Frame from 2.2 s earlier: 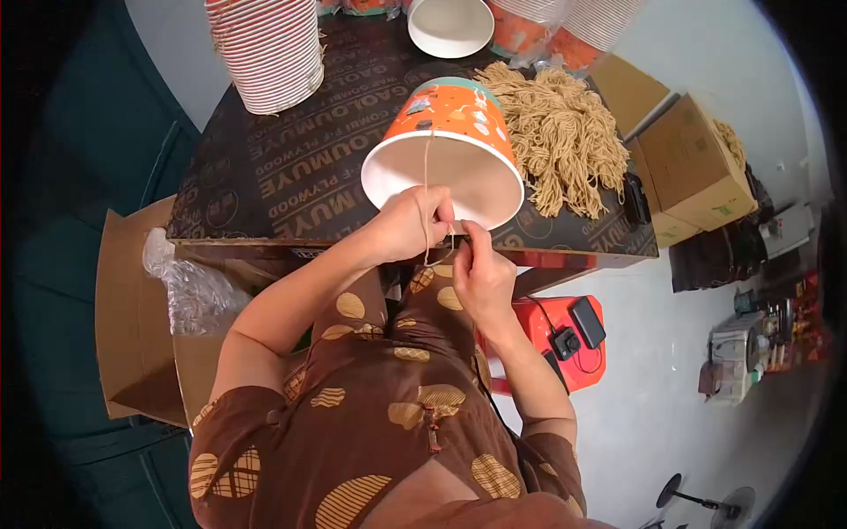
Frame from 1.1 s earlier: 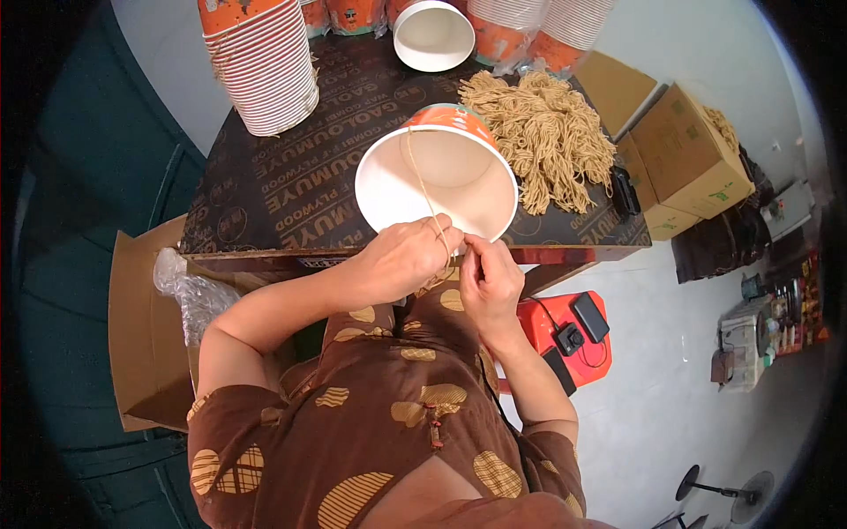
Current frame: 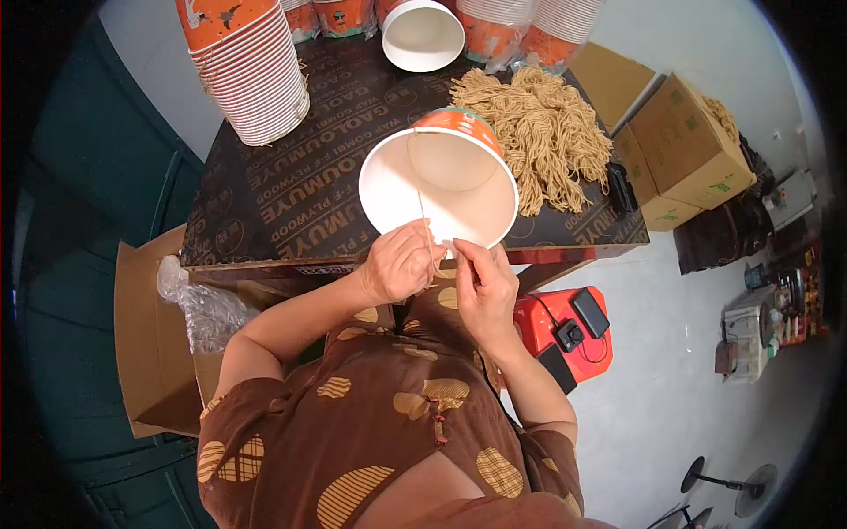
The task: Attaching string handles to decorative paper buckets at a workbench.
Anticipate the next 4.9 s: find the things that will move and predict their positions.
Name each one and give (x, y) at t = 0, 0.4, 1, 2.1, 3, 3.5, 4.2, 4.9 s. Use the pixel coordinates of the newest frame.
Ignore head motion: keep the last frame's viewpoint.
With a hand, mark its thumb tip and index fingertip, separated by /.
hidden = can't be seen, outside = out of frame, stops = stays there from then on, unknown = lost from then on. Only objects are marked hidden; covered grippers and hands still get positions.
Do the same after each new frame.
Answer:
orange patterned paper bucket: (438, 176) (442, 181) (452, 188) (431, 178) (435, 179) (443, 181) (384, 211) (371, 216)
tan twine string: (426, 230) (431, 232) (443, 240) (432, 224) (430, 252) (427, 277) (391, 288) (379, 282)
left hand: (440, 251)/(437, 248) (441, 252)/(439, 252) (443, 261)/(440, 258) (436, 245)/(433, 239) (436, 293)/(441, 288) (427, 299)/(436, 296) (396, 267)/(419, 272) (393, 270)/(418, 295)
right hand: (460, 257)/(461, 243) (458, 261)/(454, 243) (459, 262)/(459, 257) (461, 266)/(462, 260) (477, 239)/(473, 246) (475, 242)/(471, 258) (454, 268)/(457, 279) (432, 287)/(435, 281)

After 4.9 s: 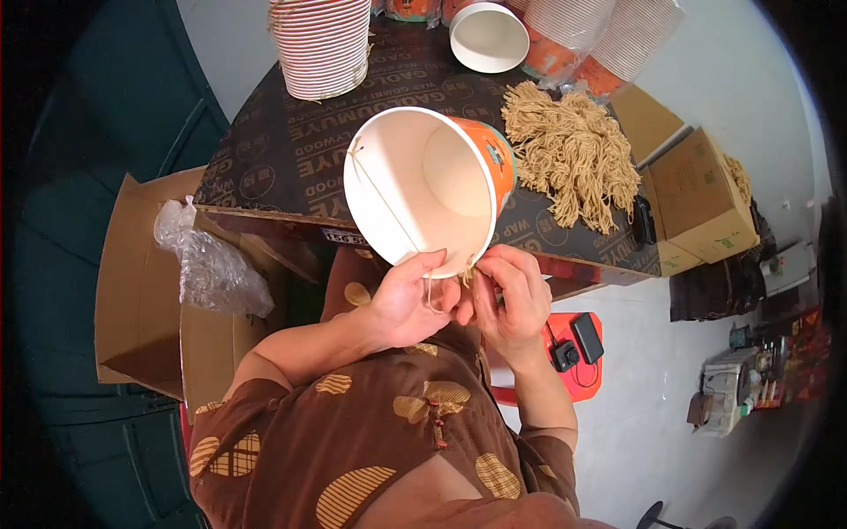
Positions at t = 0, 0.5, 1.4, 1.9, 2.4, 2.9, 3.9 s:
orange patterned paper bucket: (427, 188) (438, 191) (421, 182) (421, 182) (432, 168) (426, 144) (426, 150)
tan twine string: (421, 257) (432, 262) (419, 255) (420, 257) (414, 243) (405, 230) (406, 211)
left hand: (435, 248)/(462, 276) (450, 254)/(451, 308) (436, 242)/(452, 298) (437, 245)/(451, 300) (435, 233)/(466, 248) (417, 208)/(430, 240) (431, 210)/(412, 250)
right hand: (474, 272)/(484, 264) (488, 274)/(498, 270) (495, 262)/(497, 252) (482, 270)/(483, 265) (500, 257)/(492, 238) (501, 267)/(489, 260) (489, 282)/(462, 306)

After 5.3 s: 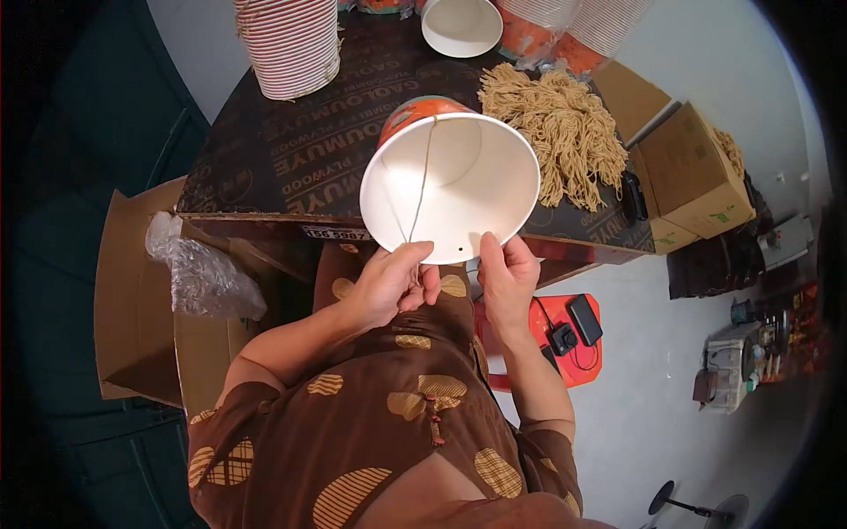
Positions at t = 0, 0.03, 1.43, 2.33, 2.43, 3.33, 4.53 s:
orange patterned paper bucket: (449, 179) (449, 178) (415, 133) (430, 148) (433, 150) (440, 152) (456, 157)
tan twine string: (413, 229) (413, 228) (427, 239) (400, 219) (402, 220) (437, 245) (454, 233)
left hand: (426, 239)/(439, 270) (422, 238)/(436, 267) (423, 214)/(424, 200) (436, 234)/(425, 263) (435, 238)/(424, 261) (421, 237)/(425, 223) (438, 243)/(431, 239)
right hand: (489, 231)/(477, 242) (488, 231)/(477, 240) (469, 243)/(463, 242) (446, 257)/(448, 250) (446, 258)/(447, 252) (454, 256)/(453, 252) (459, 242)/(468, 243)

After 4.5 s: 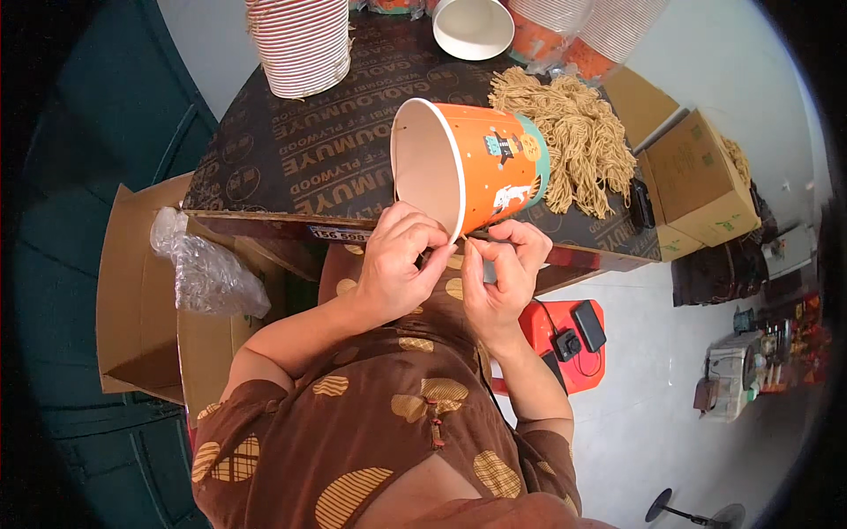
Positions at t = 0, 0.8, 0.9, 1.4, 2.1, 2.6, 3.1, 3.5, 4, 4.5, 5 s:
orange patterned paper bucket: (467, 161) (475, 187) (476, 188) (467, 180) (462, 160) (455, 146) (457, 151) (458, 157) (460, 160) (463, 161) (464, 168)
tan twine string: (463, 238) (404, 224) (405, 225) (404, 226) (473, 238) (451, 244) (446, 240) (467, 235) (477, 230) (475, 229) (479, 240)
left hand: (447, 247)/(440, 243) (467, 267)/(477, 251) (469, 269)/(479, 253) (473, 271)/(474, 256) (448, 242)/(444, 224) (446, 235)/(434, 236) (443, 236)/(437, 237) (442, 242)/(438, 226) (449, 247)/(439, 235) (448, 250)/(439, 239) (456, 240)/(464, 224)
right hand: (468, 247)/(477, 248) (485, 272)/(493, 268) (487, 273)/(495, 270) (490, 267)/(497, 265) (478, 247)/(486, 248) (459, 250)/(465, 247) (448, 247)/(455, 245) (474, 246)/(481, 245) (484, 241)/(492, 241) (478, 237)/(486, 236) (478, 244)/(487, 244)

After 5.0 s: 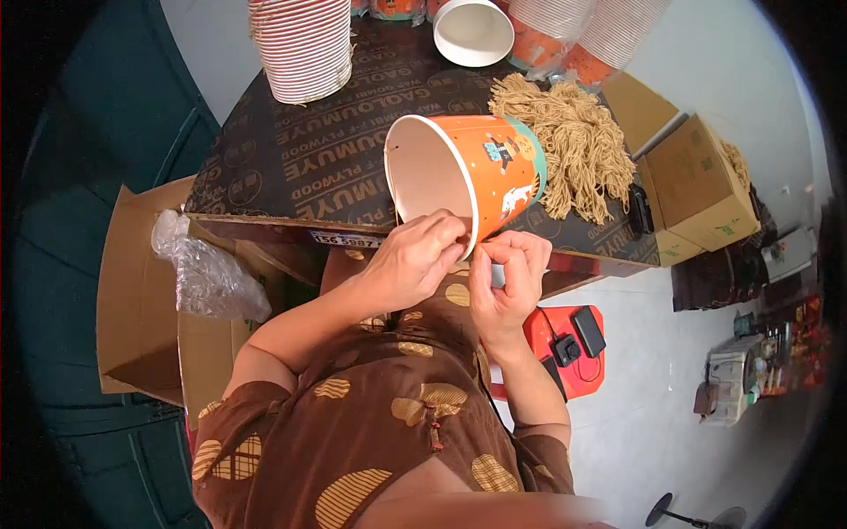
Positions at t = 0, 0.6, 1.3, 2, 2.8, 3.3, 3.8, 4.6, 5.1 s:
orange patterned paper bucket: (463, 175) (467, 189) (483, 181) (500, 187) (495, 187) (496, 187) (496, 185) (492, 185) (484, 178)
tan twine string: (478, 246) (408, 223) (447, 212) (457, 260) (473, 253) (468, 268) (458, 268) (477, 250) (486, 251)
left hand: (456, 246)/(463, 230) (476, 255)/(475, 251) (478, 253)/(474, 249) (444, 275)/(437, 273) (473, 312)/(498, 297) (443, 234)/(459, 210) (438, 248)/(455, 228) (465, 256)/(467, 249) (477, 254)/(475, 248)
right hand: (478, 250)/(486, 250) (485, 275)/(489, 262) (490, 245)/(478, 269) (474, 245)/(468, 270) (472, 251)/(462, 267) (473, 254)/(463, 274) (475, 251)/(465, 273) (476, 255)/(468, 272) (491, 260)/(478, 275)

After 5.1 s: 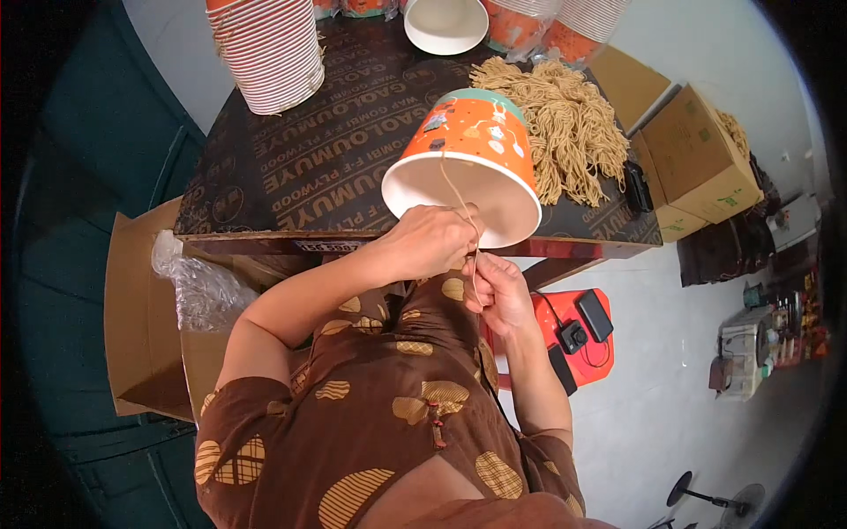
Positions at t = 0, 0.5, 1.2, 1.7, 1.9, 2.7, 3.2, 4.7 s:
orange patterned paper bucket: (466, 169) (465, 167) (473, 161) (485, 161) (484, 164) (476, 164) (474, 164) (469, 161)
left hand: (465, 249)/(462, 243) (466, 243)/(465, 240) (478, 228)/(479, 220) (487, 229)/(482, 229) (481, 231)/(476, 234) (477, 241)/(473, 240) (469, 241)/(471, 237) (486, 227)/(479, 233)
right hand: (481, 254)/(469, 271) (491, 257)/(479, 265) (498, 257)/(501, 251) (504, 255)/(506, 251) (504, 254)/(507, 252) (505, 240)/(506, 242) (497, 231)/(493, 242) (493, 244)/(499, 236)

